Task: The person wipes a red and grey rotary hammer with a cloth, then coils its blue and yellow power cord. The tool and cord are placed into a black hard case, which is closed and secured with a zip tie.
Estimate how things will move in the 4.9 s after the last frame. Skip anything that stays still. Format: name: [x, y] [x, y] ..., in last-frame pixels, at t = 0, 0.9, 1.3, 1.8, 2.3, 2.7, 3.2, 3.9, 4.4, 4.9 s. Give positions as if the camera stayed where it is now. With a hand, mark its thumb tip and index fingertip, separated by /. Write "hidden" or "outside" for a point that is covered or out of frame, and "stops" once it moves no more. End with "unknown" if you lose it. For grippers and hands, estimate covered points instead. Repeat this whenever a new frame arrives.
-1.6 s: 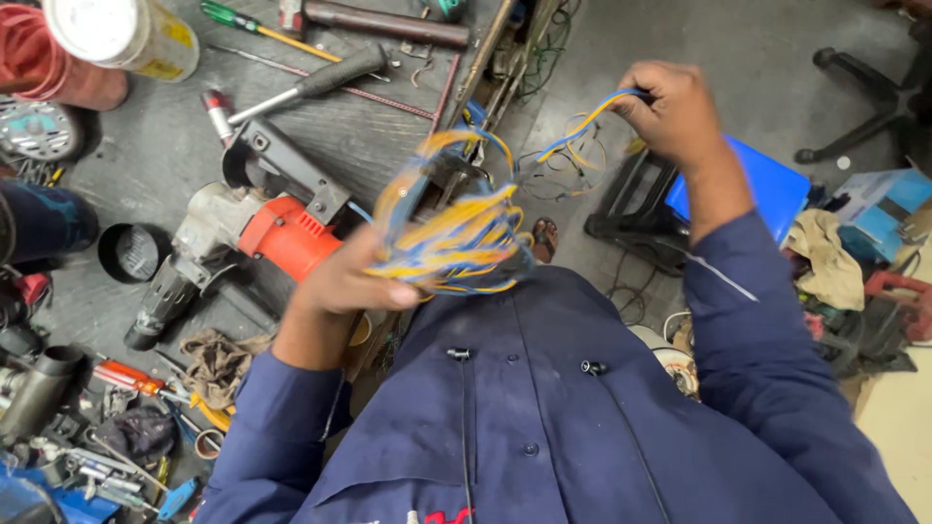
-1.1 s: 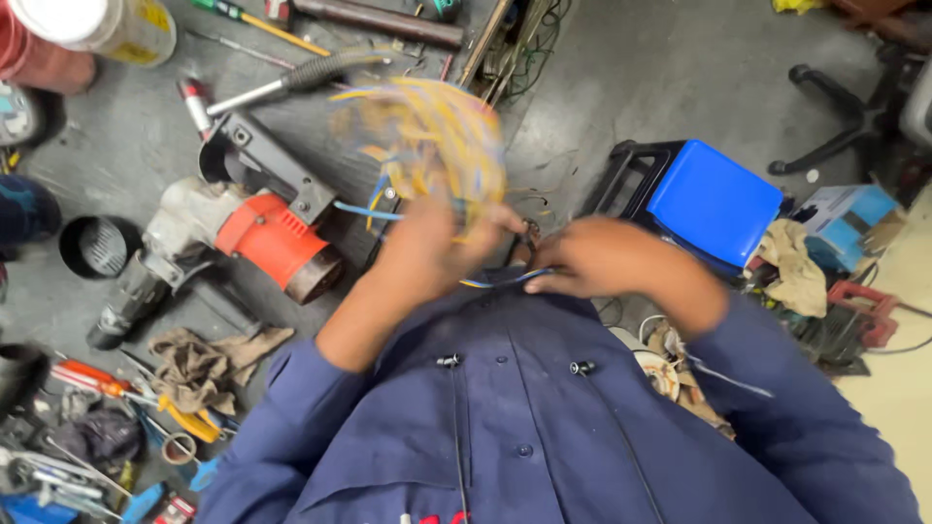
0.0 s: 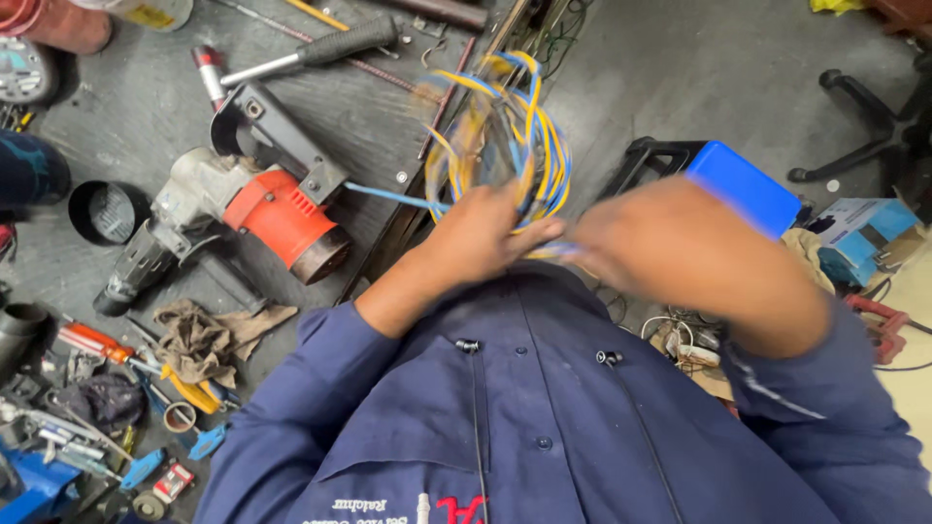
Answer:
blue and yellow power cord: [498, 153] [331, 129] [523, 229] [406, 186] [525, 133] [457, 187] [503, 123] [462, 157] [494, 176] [454, 197]
left hand: [548, 232]/[512, 211] [401, 137]/[402, 125] [502, 291]/[517, 277] [337, 212]/[385, 190] [550, 213]/[544, 197] [458, 273]/[465, 204] [556, 181]/[518, 145] [412, 183]/[418, 167] [515, 136]/[484, 95] [406, 223]/[360, 184]
right hand: [578, 265]/[595, 241] [538, 267]/[547, 260] [611, 158]/[644, 133] [571, 133]/[581, 138] [623, 227]/[625, 200] [596, 86]/[604, 81] [616, 207]/[600, 186] [589, 116]/[464, 79] [489, 238]/[449, 162] [438, 231]/[433, 176]

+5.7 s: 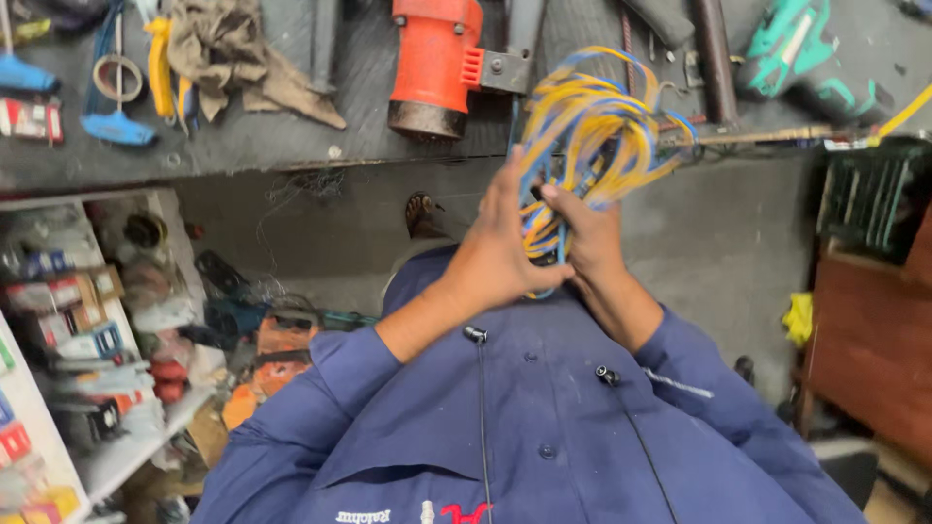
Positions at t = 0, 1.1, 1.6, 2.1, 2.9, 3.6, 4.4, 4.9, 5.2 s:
blue and yellow power cord: [582, 153] [678, 134] [623, 159] [531, 133] [541, 286] [598, 220] [587, 206] [630, 234] [642, 181]
left hand: [570, 272]/[510, 145] [584, 271]/[543, 203] [616, 273]/[536, 117] [555, 199]/[544, 158] [490, 249]/[492, 237] [508, 266]/[534, 193] [545, 178]/[540, 176] [582, 219]/[632, 200] [565, 155]/[567, 148]
right hand: [548, 191]/[566, 149] [679, 91]/[670, 98] [616, 155]/[578, 138] [565, 232]/[594, 137] [582, 211]/[586, 204] [511, 303]/[513, 287] [566, 307]/[584, 299] [587, 178]/[574, 192] [585, 208]/[574, 222]

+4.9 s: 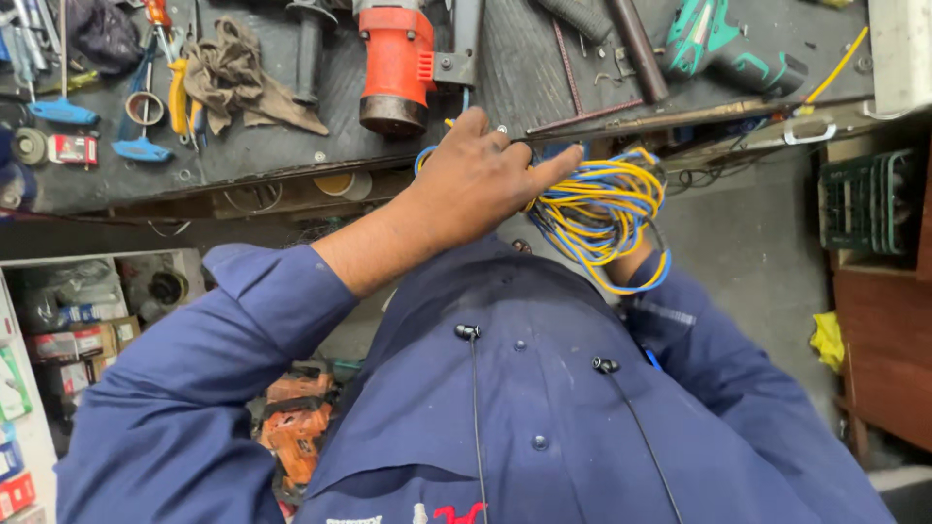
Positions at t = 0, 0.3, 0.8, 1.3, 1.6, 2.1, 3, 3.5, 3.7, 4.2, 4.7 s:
blue and yellow power cord: [582, 201] [583, 148] [595, 229] [530, 137] [588, 216] [572, 183] [564, 182] [609, 202] [528, 95] [550, 125] [575, 56]
left hand: [523, 172]/[561, 147] [510, 130]/[509, 122] [544, 190]/[535, 186] [484, 116]/[478, 116] [521, 189]/[543, 152] [510, 170]/[507, 170] [520, 170]/[520, 163] [536, 198]/[597, 156] [510, 168]/[502, 73] [550, 176]/[507, 145] [548, 125]/[540, 81]
right hand: [546, 167]/[538, 182] [539, 182]/[532, 196] [580, 163]/[584, 155] [580, 274]/[586, 261] [560, 128]/[549, 120] [598, 243]/[611, 224] [602, 204]/[594, 189] [551, 194]/[539, 203] [543, 165]/[533, 168] [560, 194]/[570, 200] [528, 161]/[514, 78]

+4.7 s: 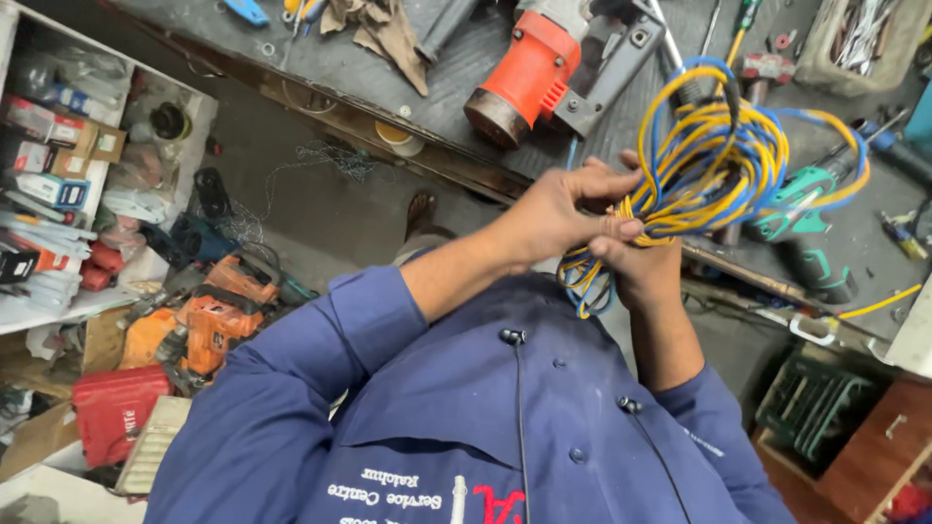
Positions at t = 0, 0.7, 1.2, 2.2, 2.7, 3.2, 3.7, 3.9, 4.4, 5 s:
red and grey rotary hammer: [550, 36] [539, 35] [526, 78] [764, 523] outside outside outside outside outside outside
blue and yellow power cord: [692, 182] [606, 127] [564, 203] outside outside outside outside outside outside outside
left hand: [630, 223]/[644, 178] [479, 39]/[466, 27] [477, 66]/[465, 68] outside/[835, 523] outside outside outside outside outside outside
right hand: [598, 247]/[624, 161] [569, 120]/[592, 117] [524, 204]/[570, 195] outside outside outside outside outside outside outside

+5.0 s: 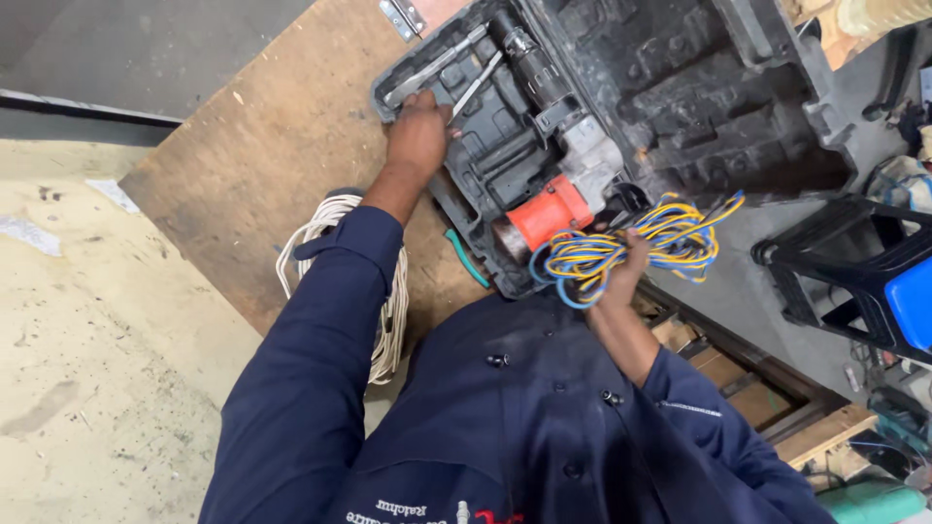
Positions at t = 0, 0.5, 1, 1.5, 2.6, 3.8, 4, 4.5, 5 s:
red and grey rotary hammer: [575, 167] [568, 172] [568, 172] [571, 169] [564, 158] [559, 189] stops
blue and yellow power cord: [633, 247] [619, 242] [448, 234] [408, 239] [458, 108] [482, 108] [492, 108] [482, 106] [507, 92]
left hand: [469, 123]/[457, 108] [450, 115]/[461, 83] [481, 260]/[479, 246] [450, 251]/[436, 239] [487, 117]/[420, 50] [476, 113]/[458, 83] [474, 84]/[457, 82] [452, 67]/[443, 64] [457, 81]/[434, 55]
right hand: [639, 214]/[612, 215] [600, 230]/[594, 253] [488, 335]/[499, 299] [554, 287]/[564, 242] [546, 288]/[553, 229] [473, 61]/outside [480, 31]/outside [493, 152]/[470, 77] [549, 87]/[589, 31]

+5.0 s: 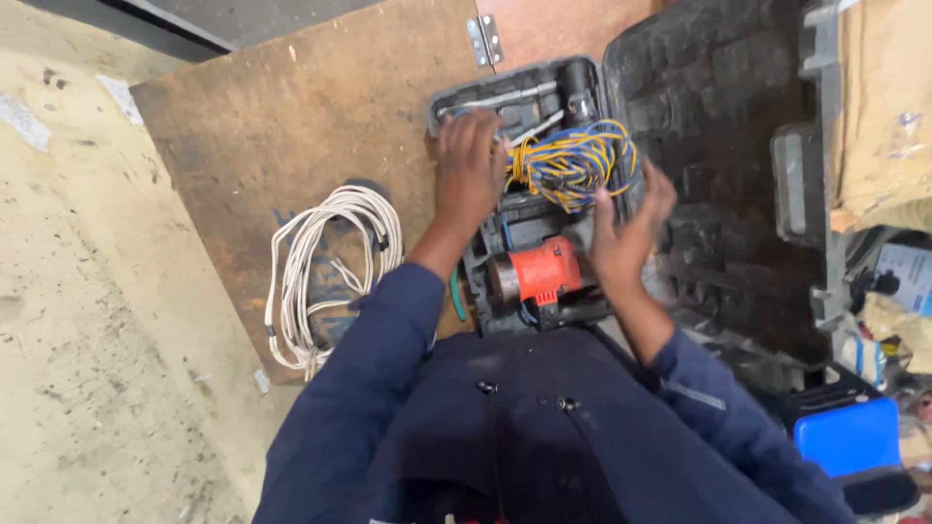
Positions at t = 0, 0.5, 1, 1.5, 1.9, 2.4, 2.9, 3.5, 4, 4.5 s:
blue and yellow power cord: [556, 163] [524, 129] [521, 136] [522, 140] [504, 138] [506, 134] [512, 134] [503, 135] [503, 144] [521, 167]
black hard case: [626, 182] [626, 182] [626, 182] [626, 182] [626, 182] [626, 182] [626, 182] [626, 182] [626, 182] [594, 166]
left hand: [514, 135]/[503, 104] [529, 165]/[514, 123] [553, 193]/[517, 88] [547, 154]/[531, 85] [557, 160]/[563, 94] [551, 175]/[559, 92] [548, 173]/[550, 97] [551, 179]/[551, 96] [552, 187]/[556, 114] [454, 212]/[440, 187]
right hand: [597, 177]/[651, 143] [554, 62]/[583, 46] [529, 101]/[538, 103] [523, 79]/[524, 29] [473, 117]/[487, 35] [474, 98]/[487, 42] [495, 116]/[526, 56] [473, 108]/[501, 28] unknown

